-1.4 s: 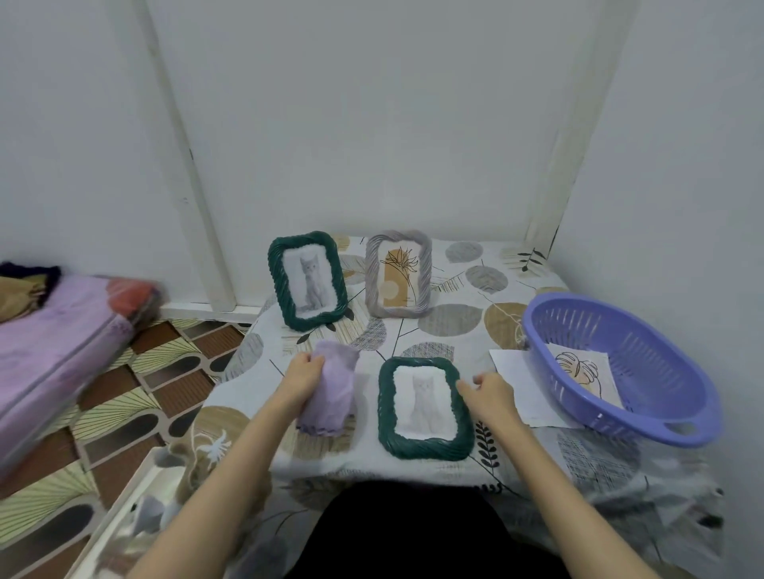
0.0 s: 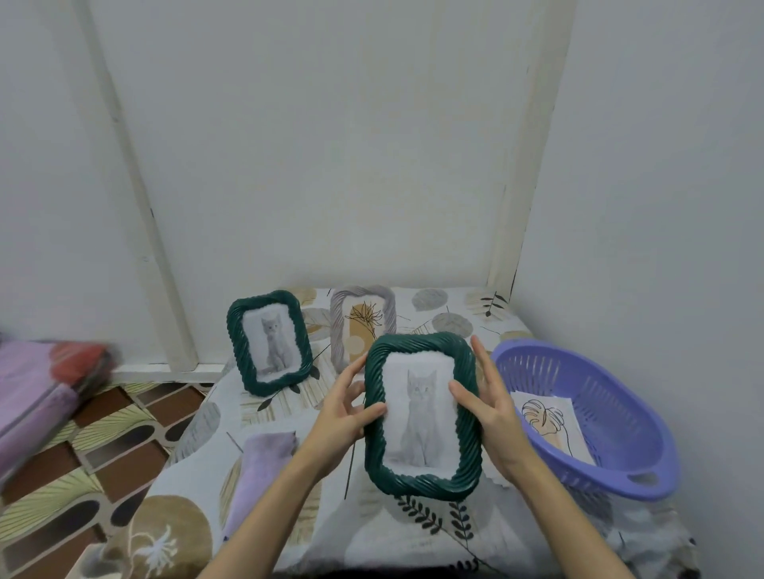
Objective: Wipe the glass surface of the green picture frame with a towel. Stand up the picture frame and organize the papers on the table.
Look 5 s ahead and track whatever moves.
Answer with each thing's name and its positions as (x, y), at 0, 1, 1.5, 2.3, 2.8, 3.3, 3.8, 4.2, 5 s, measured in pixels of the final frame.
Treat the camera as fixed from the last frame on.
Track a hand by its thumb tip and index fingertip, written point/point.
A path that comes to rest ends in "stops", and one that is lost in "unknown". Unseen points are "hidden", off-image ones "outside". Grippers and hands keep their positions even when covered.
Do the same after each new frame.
green picture frame with pale cat picture: (421, 415) (450, 343) stops
stack of white papers: (497, 441) (497, 441) (497, 441) (514, 445) (479, 434) (412, 405) (434, 429) (432, 425) (535, 354)
purple plastic basket: (581, 415) (581, 415) (581, 415) (611, 405) (586, 413) (576, 419) (586, 422) stops
left hand: (384, 406)/(375, 355) (429, 331)/(425, 298) (437, 381)/(437, 360) (511, 451)/(481, 413) (471, 439)/(460, 400) (413, 415)/(374, 367) (409, 406)/(426, 412) (420, 414)/(403, 385) (514, 362)/(502, 342)
right hand: (442, 385)/(466, 336) (475, 336)/(471, 295) (535, 363)/(540, 322) (705, 428)/(701, 401) (672, 429)/(666, 403) (645, 413)/(647, 391) (434, 405)/(438, 401) (440, 426)/(437, 402) (559, 377)/(570, 341)

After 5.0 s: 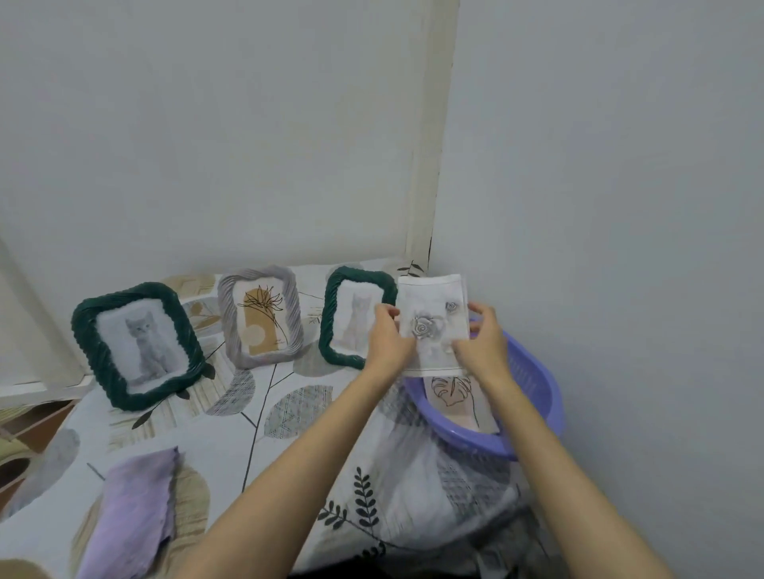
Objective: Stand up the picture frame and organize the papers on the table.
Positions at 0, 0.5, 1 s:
stack of white papers: (432, 325) (460, 396) (460, 396)
purple plastic basket: (489, 394) (489, 394) (476, 381)
left hand: (413, 336)/(402, 316) (416, 357)/(419, 339) (413, 374)/(398, 352)
right hand: (457, 345)/(467, 306) (512, 373)/(506, 349) (534, 376)/(524, 355)

